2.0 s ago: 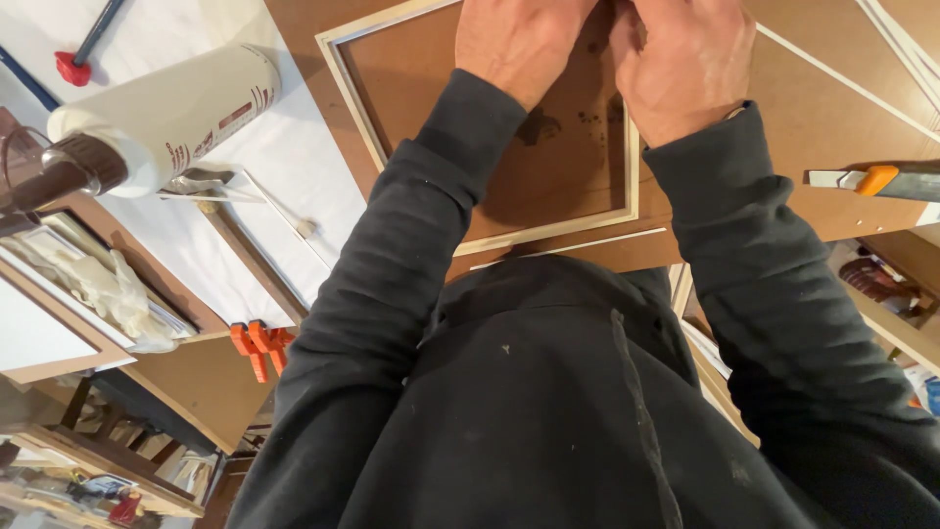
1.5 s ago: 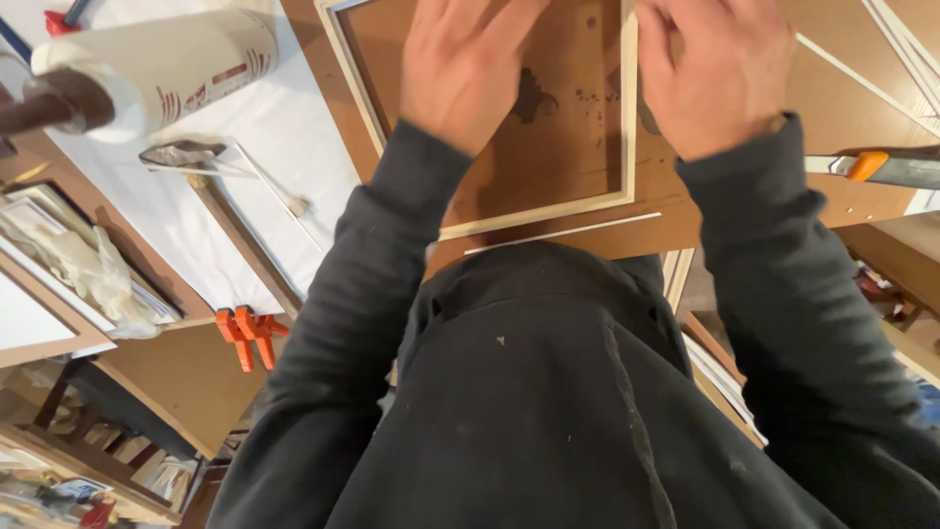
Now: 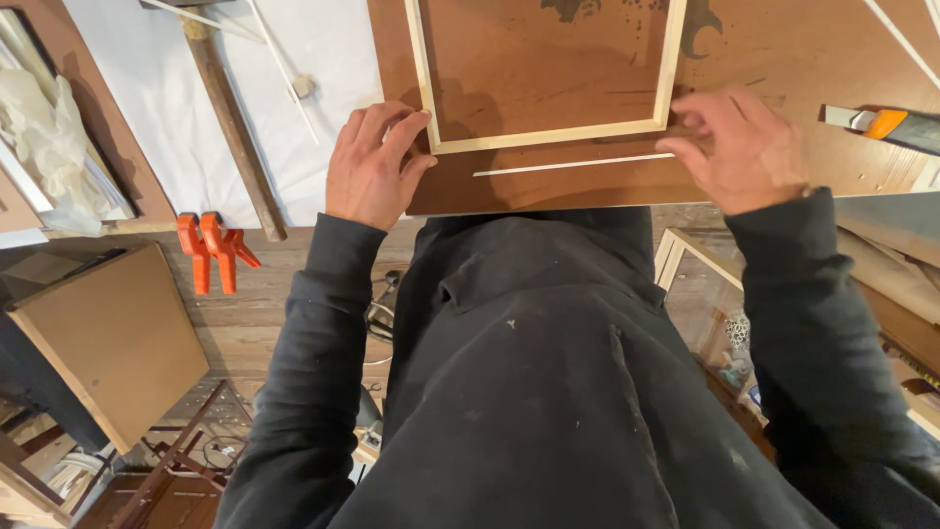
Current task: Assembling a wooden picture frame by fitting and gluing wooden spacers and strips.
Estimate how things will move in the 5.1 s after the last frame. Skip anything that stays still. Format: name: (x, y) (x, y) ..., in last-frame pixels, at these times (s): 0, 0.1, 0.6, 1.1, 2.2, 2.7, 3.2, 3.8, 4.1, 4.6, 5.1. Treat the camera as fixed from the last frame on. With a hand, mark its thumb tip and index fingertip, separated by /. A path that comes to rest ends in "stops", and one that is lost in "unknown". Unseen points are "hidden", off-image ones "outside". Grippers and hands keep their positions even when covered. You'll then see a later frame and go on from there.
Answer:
thin white strip: (576, 165) (576, 165) (572, 176) (573, 151) (569, 129) (561, 132) (550, 133) (545, 138) (546, 137) (571, 104) (616, 148)
left hand: (424, 161)/(423, 117) (424, 162)/(424, 119) (427, 157)/(434, 130) (421, 160)/(424, 127) (427, 160)/(427, 134) (426, 160)/(427, 134) (423, 155)/(445, 137) (424, 153)/(443, 143) (429, 151)/(445, 141) (432, 136)/(442, 111) (626, 151)/(637, 144)
right hand: (661, 147)/(683, 117) (667, 161)/(690, 139) (670, 176)/(681, 176) (691, 126)/(681, 122) (691, 113)/(678, 117) (685, 117)/(672, 122) (664, 122)/(656, 125) (716, 103)/(719, 77) (652, 134)/(653, 114) (695, 112)/(702, 111) (714, 209)/(714, 195)

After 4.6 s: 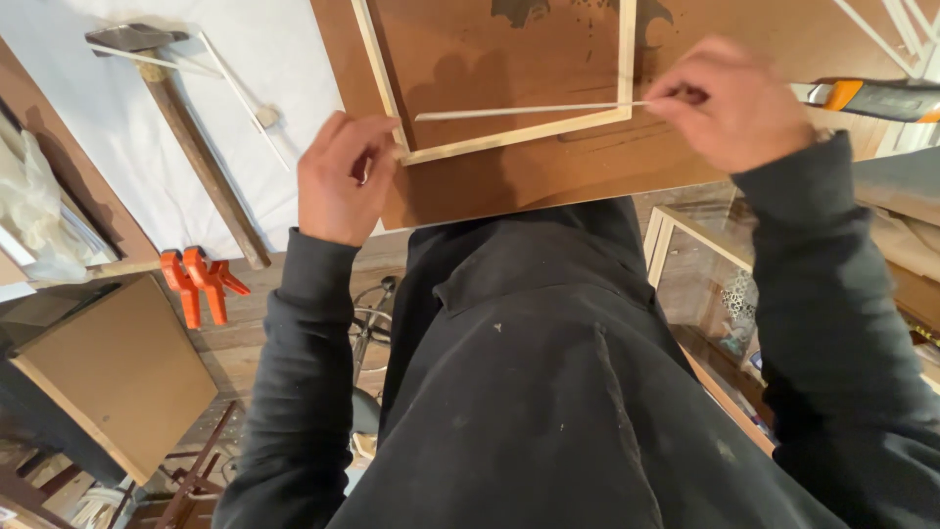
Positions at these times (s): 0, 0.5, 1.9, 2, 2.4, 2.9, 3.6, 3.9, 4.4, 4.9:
thin white strip: (536, 110) (592, 155) (695, 186) (695, 185) (699, 185) (697, 186) (699, 184) (697, 182) stops
orange and black utility knife: (874, 98) (874, 98) (785, 208) (781, 207) (778, 208) (772, 205) (771, 204) (769, 201) (766, 199) (774, 203)
left hand: (395, 157)/(402, 132) (585, 156)/(595, 147) (742, 201)/(763, 190) (737, 203)/(761, 190) (765, 210)/(790, 191) (760, 208)/(789, 190) (760, 206)/(795, 189) (759, 206)/(816, 184) (750, 207)/(809, 182) (755, 213)/(787, 185)
right hand: (654, 109)/(662, 107) (687, 201)/(686, 187) (805, 233)/(822, 208) (802, 232)/(821, 206) (799, 234)/(819, 207) (795, 230)/(815, 202) (793, 232)/(813, 206) (790, 230)/(811, 209) (785, 229)/(811, 218) (793, 234)/(819, 222)

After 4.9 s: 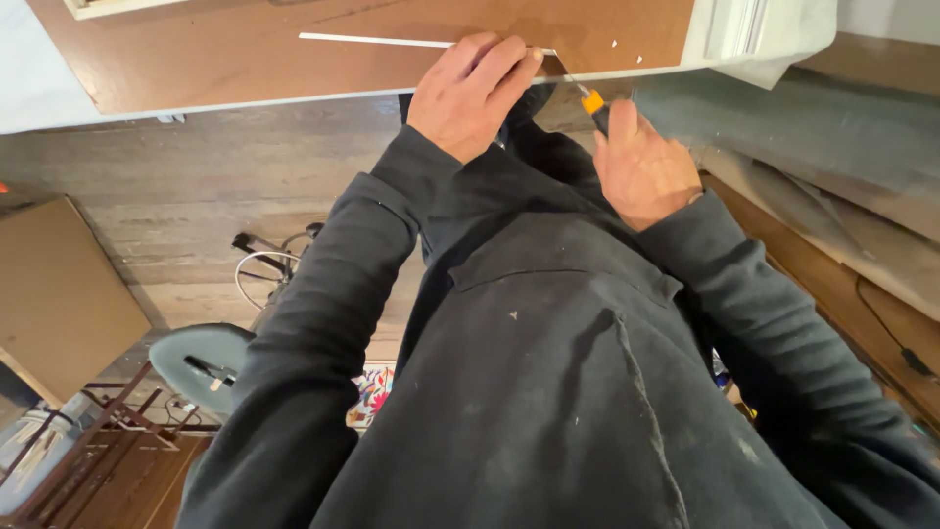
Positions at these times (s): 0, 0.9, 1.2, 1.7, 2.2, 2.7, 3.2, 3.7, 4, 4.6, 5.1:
thin white strip: (426, 44) (477, 93) (405, 49) (394, 67) (399, 56) (396, 63) stops
orange and black utility knife: (602, 118) (663, 161) (654, 161) (652, 152) (572, 138) (568, 133) (565, 131) (562, 130) (565, 130) (564, 138) (570, 139)
left hand: (511, 98)/(534, 54) (524, 102)/(528, 88) (258, 22)/(257, 35) (362, 105)/(340, 85) (500, 123)/(501, 79) (502, 123)/(498, 73) (500, 122)/(500, 75) (495, 120)/(498, 75) (489, 116)/(497, 74) (486, 118)/(498, 75) (472, 121)/(480, 79)
right hand: (596, 145)/(621, 128) (650, 172)/(671, 144) (643, 175)/(664, 148) (634, 165)/(656, 137) (564, 162)/(585, 128) (560, 158)/(581, 122) (560, 158)/(578, 122) (557, 157)/(577, 130) (558, 156)/(579, 132) (557, 161)/(581, 146) (562, 159)/(587, 141)

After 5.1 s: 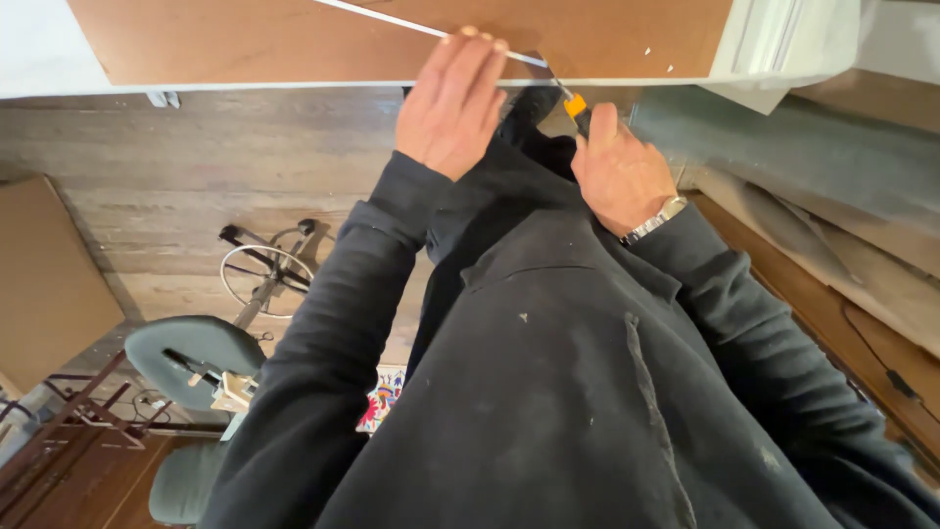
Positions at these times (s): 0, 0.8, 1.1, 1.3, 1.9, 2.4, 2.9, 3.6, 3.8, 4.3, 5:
thin white strip: (419, 28) (426, 17) (425, 13) (423, 13) (426, 19) (446, 75) (296, 11) outside outside outside outside
orange and black utility knife: (585, 122) (586, 115) (588, 115) (598, 128) outside stops
left hand: (490, 93)/(504, 46) (501, 85)/(527, 36) (501, 83)/(528, 40) (502, 83)/(530, 40) (512, 91)/(532, 44) (418, 69)/(423, 14) (236, 26)/(242, 8) outside outside outside outside
right hand: (576, 142)/(603, 125) (578, 139)/(605, 117) (581, 143)/(606, 124) (589, 152)/(615, 132) (574, 71)/(583, 45) (551, 74)/(555, 66) outside outside outside outside outside

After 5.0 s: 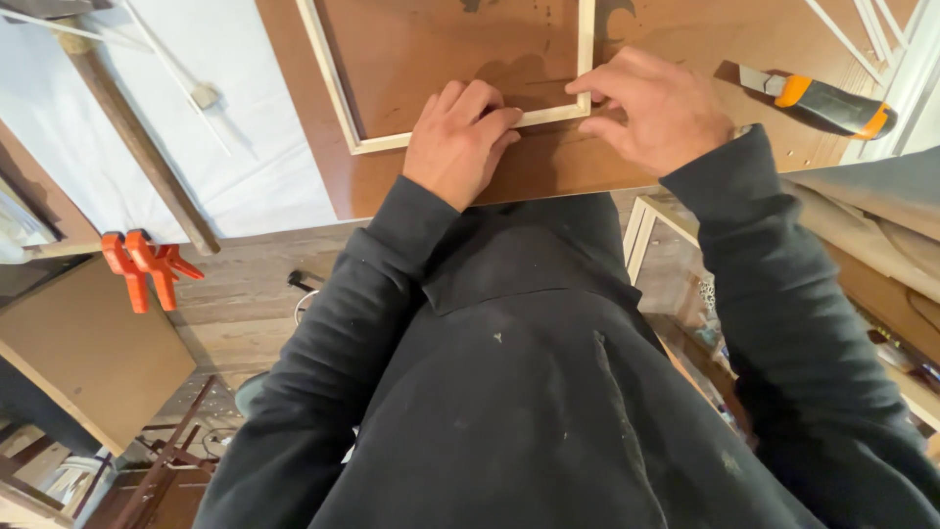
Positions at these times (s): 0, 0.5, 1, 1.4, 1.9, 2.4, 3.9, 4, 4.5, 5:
thin white strip: (474, 126) (470, 125) (467, 126) (466, 128) (459, 126) (460, 125) (450, 130) (450, 128) (437, 130) (462, 140)
left hand: (512, 136)/(517, 118) (509, 128)/(514, 114) (507, 126)/(515, 116) (490, 133)/(494, 119) (431, 139)/(431, 137) (436, 137)/(432, 136) (415, 143)/(411, 136) (406, 145)/(401, 140) (379, 149)/(372, 133) (364, 154)/(366, 138)
right hand: (583, 129)/(575, 91) (576, 121)/(572, 99) (572, 120)/(569, 104) (575, 120)/(570, 100) (568, 129)/(566, 115) (557, 128)/(553, 106) (499, 132)/(505, 121) (500, 130)/(507, 119) (503, 125)/(518, 123) (562, 146)/(573, 144)

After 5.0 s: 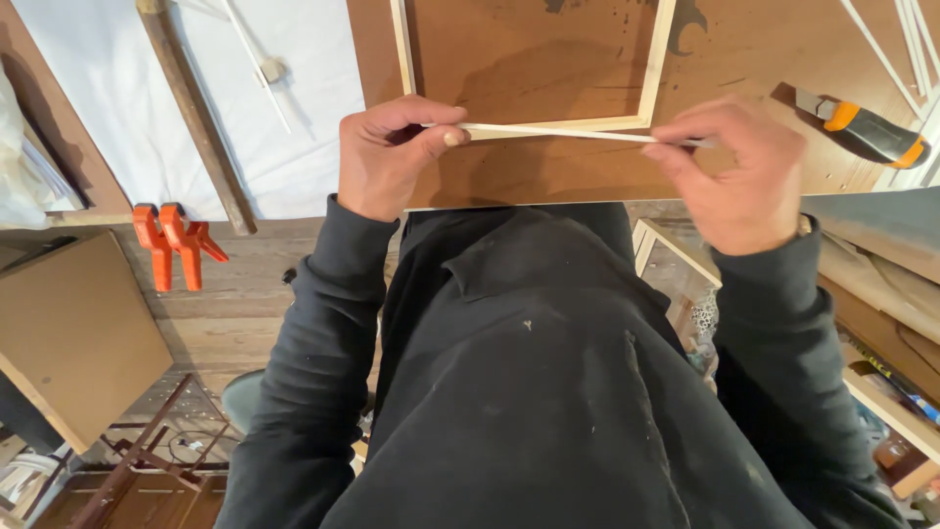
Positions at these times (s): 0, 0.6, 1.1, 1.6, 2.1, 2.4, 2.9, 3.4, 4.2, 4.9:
thin white strip: (558, 132) (564, 132) (569, 131) (570, 129) (565, 129) (566, 129) (567, 128) (566, 129) (617, 50) (583, 122)
left hand: (456, 136)/(460, 121) (436, 135)/(438, 117) (433, 131)/(443, 124) (435, 129)/(440, 136) (438, 133)/(444, 138) (442, 133)/(447, 140) (444, 134)/(447, 132) (446, 141)/(449, 131) (509, 160)/(486, 103) (411, 141)/(404, 113)
right hand: (655, 147)/(668, 145) (696, 143)/(705, 135) (711, 124)/(703, 108) (711, 122)/(698, 108) (701, 120)/(689, 110) (697, 120)/(685, 110) (694, 125)/(686, 114) (688, 130)/(694, 105) (622, 87)/(616, 65) (575, 120)/(574, 114)

